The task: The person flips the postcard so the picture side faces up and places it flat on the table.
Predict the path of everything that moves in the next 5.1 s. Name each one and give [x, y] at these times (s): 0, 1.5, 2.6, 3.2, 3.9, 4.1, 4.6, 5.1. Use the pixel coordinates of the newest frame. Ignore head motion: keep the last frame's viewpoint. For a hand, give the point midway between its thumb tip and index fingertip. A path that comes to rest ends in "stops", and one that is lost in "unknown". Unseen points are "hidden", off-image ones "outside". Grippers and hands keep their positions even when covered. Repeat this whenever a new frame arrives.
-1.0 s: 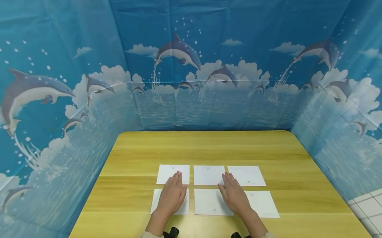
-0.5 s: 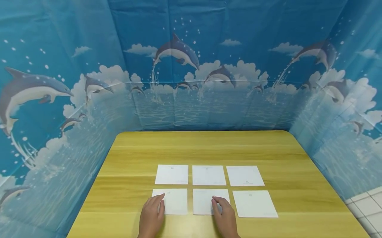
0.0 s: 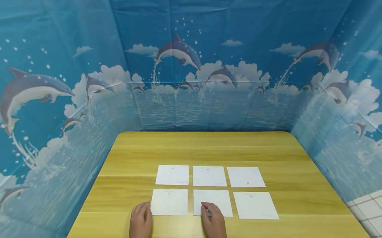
postcard with a blue front reading 浪漫自由 and a white back: [169, 202] [169, 202] [169, 202] [169, 200] [168, 202] [167, 203] [167, 206] [166, 213]
left hand: [156, 205] [156, 201] [157, 201] [158, 199] [157, 203] [157, 205] [154, 208] [153, 216]
right hand: [208, 205] [195, 203] [191, 202] [192, 200] [190, 198] [190, 200] [191, 202] [191, 212]

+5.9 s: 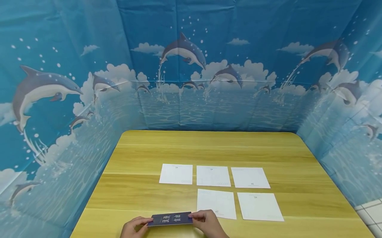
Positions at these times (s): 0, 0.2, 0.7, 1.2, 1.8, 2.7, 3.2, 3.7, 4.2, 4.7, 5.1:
postcard with a blue front reading 浪漫自由 and a white back: [171, 219] [171, 219] [169, 221] [170, 222] [170, 218] [172, 203] stops
left hand: [158, 223] [159, 223] [156, 222] [160, 225] [161, 221] [166, 204] [166, 202] [166, 203] [166, 203] [175, 199] [192, 196]
right hand: [196, 220] [196, 220] [195, 221] [195, 223] [190, 218] [192, 204] [191, 202] [191, 202] [191, 202] [200, 196] [225, 200]

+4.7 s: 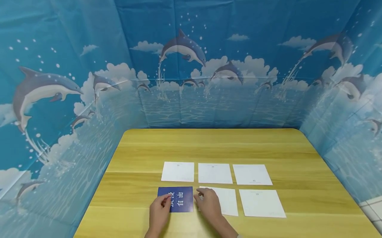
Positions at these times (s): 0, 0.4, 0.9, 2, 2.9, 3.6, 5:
left hand: [177, 197] [194, 194] [201, 194] [206, 196] [208, 195] [210, 194] [206, 198]
right hand: [202, 194] [227, 197] [242, 200] [241, 200] [240, 199] [242, 196] [245, 203]

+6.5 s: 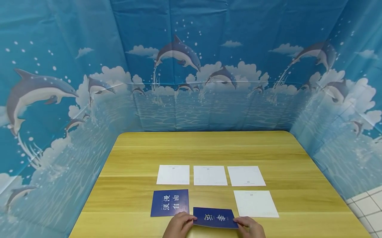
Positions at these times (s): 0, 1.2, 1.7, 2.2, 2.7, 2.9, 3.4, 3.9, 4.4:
postcard with a blue front reading 幸运 and a white back: [214, 218] [214, 215] [213, 212] [213, 206] [214, 203] stops
left hand: [201, 221] [203, 219] [204, 219] [205, 212] [206, 209] [206, 209] [205, 208] [205, 208] [204, 211]
right hand: [242, 223] [240, 222] [238, 216] [234, 210] [233, 207] stops

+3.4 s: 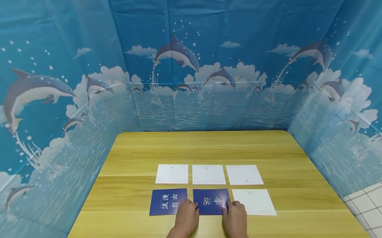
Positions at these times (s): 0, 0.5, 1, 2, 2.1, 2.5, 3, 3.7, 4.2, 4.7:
left hand: [203, 207] [203, 207] [203, 210] [209, 206] [214, 205] [229, 199] [235, 198] [239, 202] [241, 204] [245, 203]
right hand: [231, 205] [231, 206] [230, 205] [234, 203] [238, 203] [262, 201] [279, 197] stops

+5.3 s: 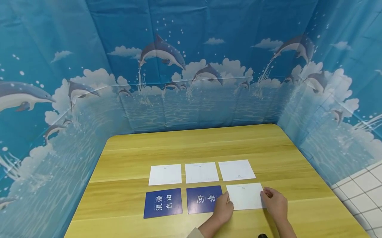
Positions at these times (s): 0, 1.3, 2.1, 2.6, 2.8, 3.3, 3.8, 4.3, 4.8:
postcard with a blue front with lines of text and a white back: [246, 196] [248, 196] [252, 196] [252, 198] [254, 200] [256, 205] [258, 210] [259, 212] [259, 214]
left hand: [237, 201] [238, 197] [241, 193] [241, 197] [242, 199] [244, 205] [246, 211] [247, 214] [248, 217]
right hand: [269, 191] [269, 191] [275, 192] [277, 196] [279, 198] [282, 205] [284, 212] [285, 216] [286, 219]

